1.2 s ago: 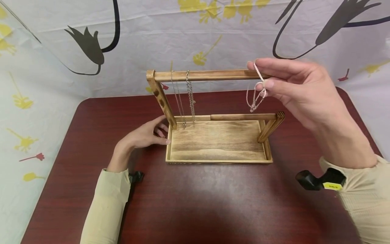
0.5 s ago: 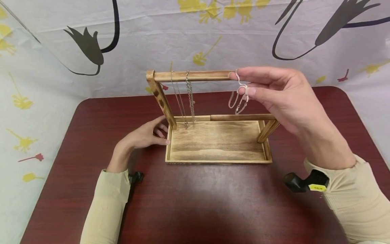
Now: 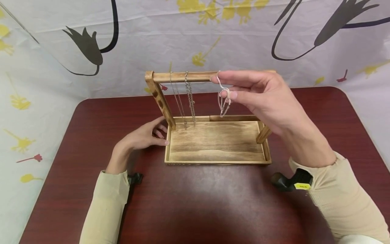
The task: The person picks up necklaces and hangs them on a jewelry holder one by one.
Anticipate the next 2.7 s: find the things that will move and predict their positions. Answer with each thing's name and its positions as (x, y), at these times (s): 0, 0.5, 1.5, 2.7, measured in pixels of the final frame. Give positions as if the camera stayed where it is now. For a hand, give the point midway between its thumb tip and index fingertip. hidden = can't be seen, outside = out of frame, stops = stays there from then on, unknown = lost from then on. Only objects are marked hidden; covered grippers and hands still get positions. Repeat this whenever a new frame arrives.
thin silver-white necklace: (224, 96) (216, 94) (210, 98) (214, 98)
right hand: (227, 85) (221, 87) (224, 89) (236, 106)

